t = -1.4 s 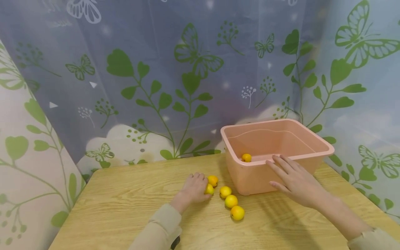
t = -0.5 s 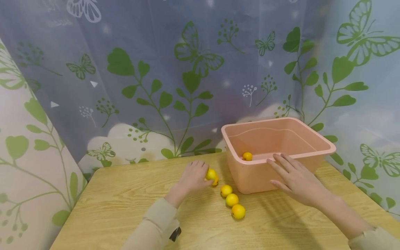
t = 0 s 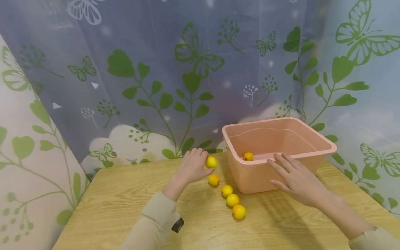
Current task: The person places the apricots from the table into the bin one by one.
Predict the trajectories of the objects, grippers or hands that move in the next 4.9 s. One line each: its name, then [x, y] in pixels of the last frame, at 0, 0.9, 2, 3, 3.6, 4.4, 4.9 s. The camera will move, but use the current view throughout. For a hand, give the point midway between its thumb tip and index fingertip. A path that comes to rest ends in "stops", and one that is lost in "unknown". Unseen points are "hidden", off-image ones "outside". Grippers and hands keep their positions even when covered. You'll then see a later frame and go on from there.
yellow apricot: [211, 162] [232, 146] [250, 140] hidden [262, 161] stops
left hand: [210, 162] [229, 146] [245, 140] [218, 154] [211, 167] [215, 176] [215, 179]

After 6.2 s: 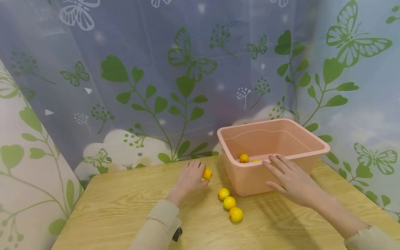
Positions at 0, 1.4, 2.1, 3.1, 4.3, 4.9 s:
orange-yellow apricot: [207, 174] [218, 152] [235, 147] [267, 157] stops
left hand: [206, 172] [215, 150] [229, 144] [230, 145] [214, 170] [220, 184]

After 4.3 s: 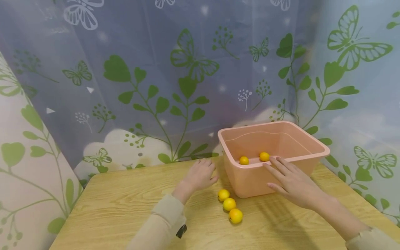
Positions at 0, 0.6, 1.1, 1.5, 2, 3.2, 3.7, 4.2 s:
yellow apricot: [224, 195] [224, 195] [224, 195] [223, 195] [217, 187] [216, 168] [224, 157] [234, 150]
left hand: [215, 171] [220, 185] [222, 192] [221, 192] [216, 186] [213, 166] [222, 156] [232, 150]

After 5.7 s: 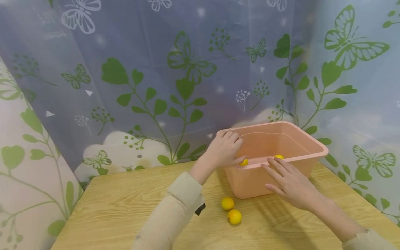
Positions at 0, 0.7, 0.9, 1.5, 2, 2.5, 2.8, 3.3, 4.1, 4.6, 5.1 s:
yellow apricot: [227, 204] [227, 204] [227, 204] [227, 204] [228, 204] [225, 202] [222, 202] [219, 200] [218, 180] [223, 165] [226, 154]
left hand: [239, 149] [219, 177] [219, 186] [224, 201] [225, 201] [223, 200] [220, 199] [217, 197] [216, 178] [219, 163] [224, 152]

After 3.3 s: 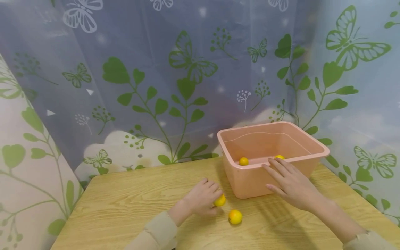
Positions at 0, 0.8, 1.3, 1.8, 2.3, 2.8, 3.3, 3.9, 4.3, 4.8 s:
yellow apricot: [219, 200] [219, 180] [224, 165] [227, 154] [235, 148] [241, 148] [244, 149] [238, 163] hidden hidden
left hand: [218, 197] [217, 178] [220, 163] [225, 152] [232, 149] [237, 149] [240, 150] [234, 160] [230, 185] [234, 206]

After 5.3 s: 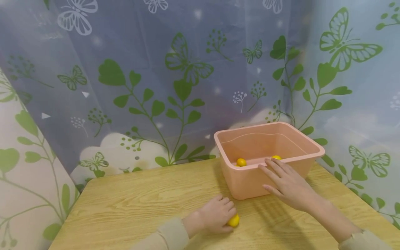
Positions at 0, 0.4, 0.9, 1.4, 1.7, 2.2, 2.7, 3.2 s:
yellow apricot: [233, 220] [232, 220] [230, 214] [229, 202] [228, 195] [227, 173] [231, 159] hidden
left hand: [231, 216] [231, 216] [228, 210] [227, 200] [226, 192] [226, 171] [230, 158] unknown

